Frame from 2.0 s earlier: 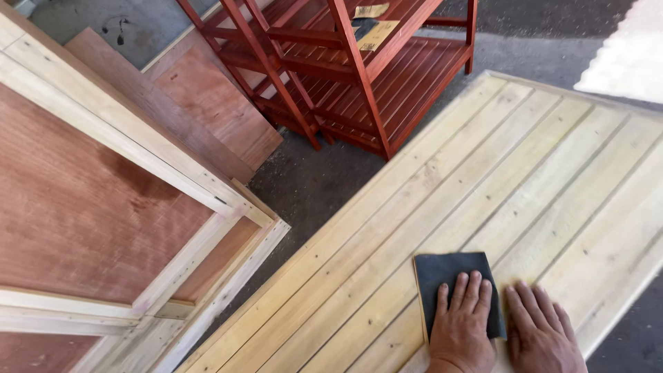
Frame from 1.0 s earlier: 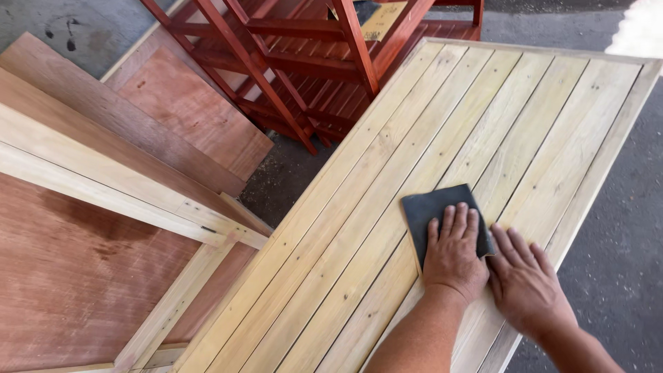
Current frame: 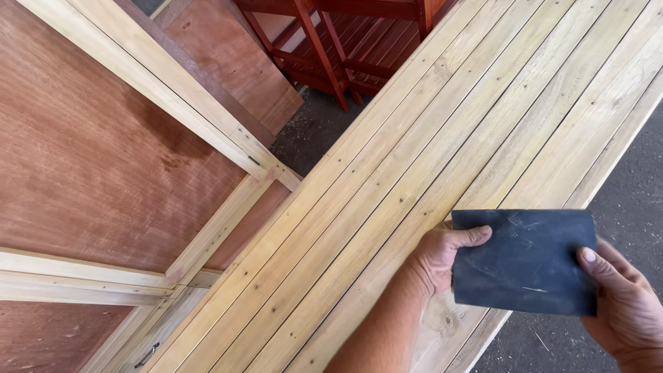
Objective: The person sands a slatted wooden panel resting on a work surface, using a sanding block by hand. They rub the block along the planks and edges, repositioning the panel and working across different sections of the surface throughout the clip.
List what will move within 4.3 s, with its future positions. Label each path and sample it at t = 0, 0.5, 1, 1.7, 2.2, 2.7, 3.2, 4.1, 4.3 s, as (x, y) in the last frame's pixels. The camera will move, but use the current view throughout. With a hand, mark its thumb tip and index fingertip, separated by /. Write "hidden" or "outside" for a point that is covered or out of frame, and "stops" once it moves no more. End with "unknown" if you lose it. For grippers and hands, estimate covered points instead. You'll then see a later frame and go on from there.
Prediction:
dark sandpaper sheet: (523, 261) (527, 329) (489, 356) (505, 320) (492, 339) outside outside outside outside
left hand: (489, 234)/(500, 231) (471, 272)/(474, 235) (479, 276)/(481, 237) (487, 298)/(500, 267) (484, 293)/(500, 263) (485, 292)/(499, 261) (484, 292)/(499, 262) (483, 293)/(495, 263) (481, 293)/(494, 265)
right hand: (584, 251)/(581, 237) (523, 344)/(545, 301) (463, 371)/(502, 350) (491, 327)/(513, 304) (477, 347)/(497, 322) outside/(471, 352) outside/(469, 361) outside/(438, 367) outside/(455, 353)

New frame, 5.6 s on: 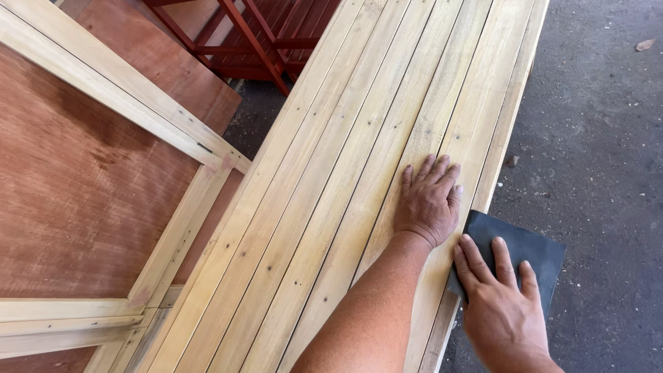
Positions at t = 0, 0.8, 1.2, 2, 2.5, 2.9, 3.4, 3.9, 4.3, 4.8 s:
dark sandpaper sheet: (512, 263) (506, 292) (523, 230) (539, 167) (544, 139) (527, 157) (493, 153) (472, 188) (462, 220) (465, 203)
left hand: (459, 185)/(456, 164) (460, 179)/(457, 161) (464, 167)/(461, 148) (476, 141)/(475, 125) (481, 118)/(480, 107) (482, 113)/(480, 99) (479, 119)/(480, 100) (480, 115)/(481, 94) stops
right hand: (471, 305)/(456, 254) (453, 307)/(445, 260) (481, 254)/(472, 207) (490, 194)/(489, 154) (494, 167)/(494, 131) (486, 186)/(485, 146) (473, 176)/(496, 146) (467, 199)/(492, 168) (458, 212)/(482, 183) (457, 212)/(487, 179)

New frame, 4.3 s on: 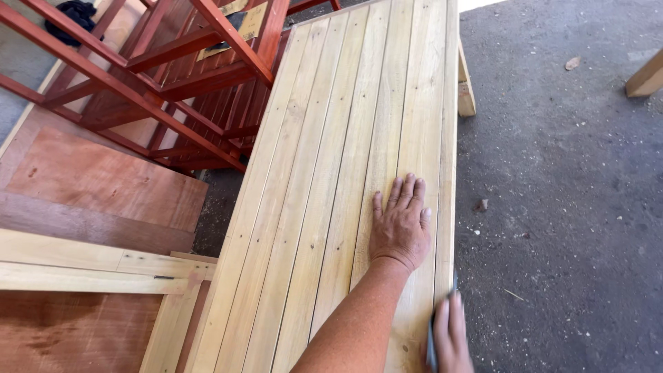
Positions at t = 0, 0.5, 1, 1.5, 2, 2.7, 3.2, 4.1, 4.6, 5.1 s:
dark sandpaper sheet: (435, 332) (434, 307) (435, 304) (473, 282) (475, 266) (476, 341) outside (457, 352) (468, 275) (470, 227)
left hand: (427, 207)/(419, 177) (429, 207)/(419, 176) (432, 206)/(421, 175) (434, 206)/(423, 175) (437, 205)/(424, 173) (438, 203)/(426, 172) (433, 203)/(424, 173) (431, 204)/(429, 175) (431, 186)/(441, 159) (414, 168)/(412, 146)
right hand: (430, 318)/(445, 283) (429, 317)/(450, 277) (430, 312)/(450, 273) (463, 277)/(463, 258) (466, 267)/(460, 258) (470, 309)/(465, 285) (464, 354)/(460, 325) (445, 334)/(455, 300) (441, 289)/(450, 257) (432, 263)/(434, 227)

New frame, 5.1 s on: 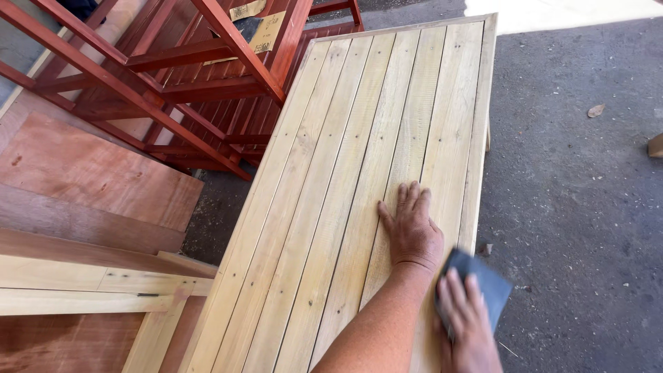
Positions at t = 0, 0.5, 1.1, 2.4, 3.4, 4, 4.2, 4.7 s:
dark sandpaper sheet: (479, 290) (465, 251) (472, 225) (487, 253) (479, 297) (475, 349) (482, 286) (486, 255)
left hand: (426, 217)/(427, 192) (426, 205)/(430, 174) (426, 210)/(428, 176) (441, 199)/(441, 169) (439, 195)/(441, 166) stops
right hand: (435, 321)/(441, 285) (444, 291)/(453, 259) (462, 240)/(478, 213) (485, 247)/(473, 235) (479, 286)/(467, 266) (477, 317)/(475, 293) (477, 286)/(470, 274) (484, 251)/(474, 237)

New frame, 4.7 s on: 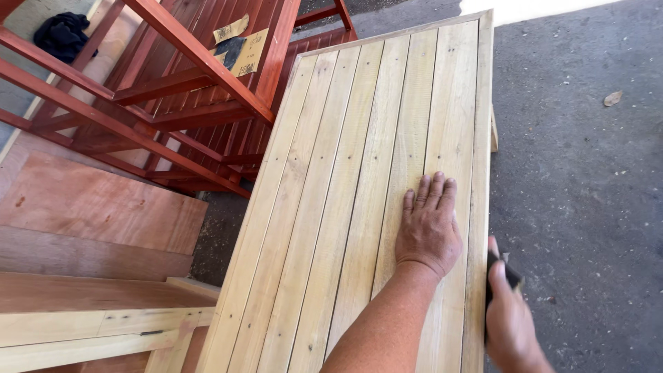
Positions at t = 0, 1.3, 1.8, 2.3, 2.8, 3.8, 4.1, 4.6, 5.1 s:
dark sandpaper sheet: (502, 274) (503, 215) (503, 199) (509, 236) (508, 283) (503, 189) (500, 157) (498, 147) (497, 156)
left hand: (449, 210)/(448, 177) (449, 213)/(453, 182) (445, 206)/(455, 179) (441, 201)/(455, 172) (437, 198)/(455, 170) (449, 167)/(448, 138) (447, 160)/(447, 129) (452, 152)/(447, 121) (462, 137)/(451, 110)
right hand: (499, 269)/(487, 252) (473, 260)/(480, 227) (478, 243)/(479, 209) (475, 269)/(473, 232) (474, 303)/(459, 273) (481, 229)/(471, 187) (475, 196)/(469, 160) (475, 182)/(471, 144) (476, 188)/(468, 150)

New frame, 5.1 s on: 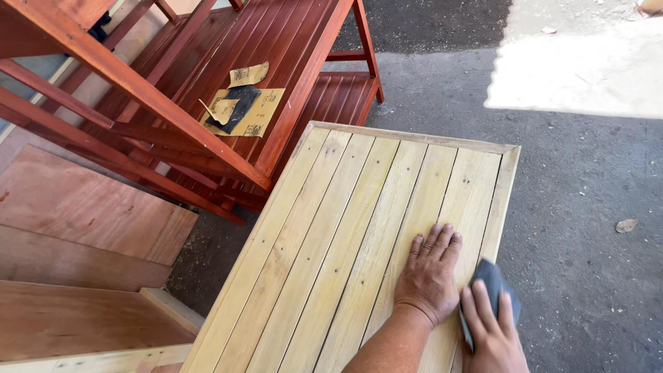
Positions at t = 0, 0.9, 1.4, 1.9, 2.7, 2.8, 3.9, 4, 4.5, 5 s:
dark sandpaper sheet: (491, 297) (502, 201) (505, 176) (485, 257) (472, 305) (463, 347) outside (458, 347) (486, 347) (488, 334)
left hand: (459, 271)/(454, 235) (460, 246)/(467, 212) (464, 235)/(469, 201) (466, 228)/(468, 199) (438, 290)/(444, 256) (437, 290)/(443, 255) stops
right hand: (463, 322)/(463, 281) (478, 229)/(485, 202) (480, 201)/(494, 174) (466, 278)/(479, 245) (456, 325)/(479, 295) (449, 347)/(474, 317) outside/(472, 357) (446, 355)/(477, 328) (474, 348)/(474, 332) (482, 337)/(466, 326)

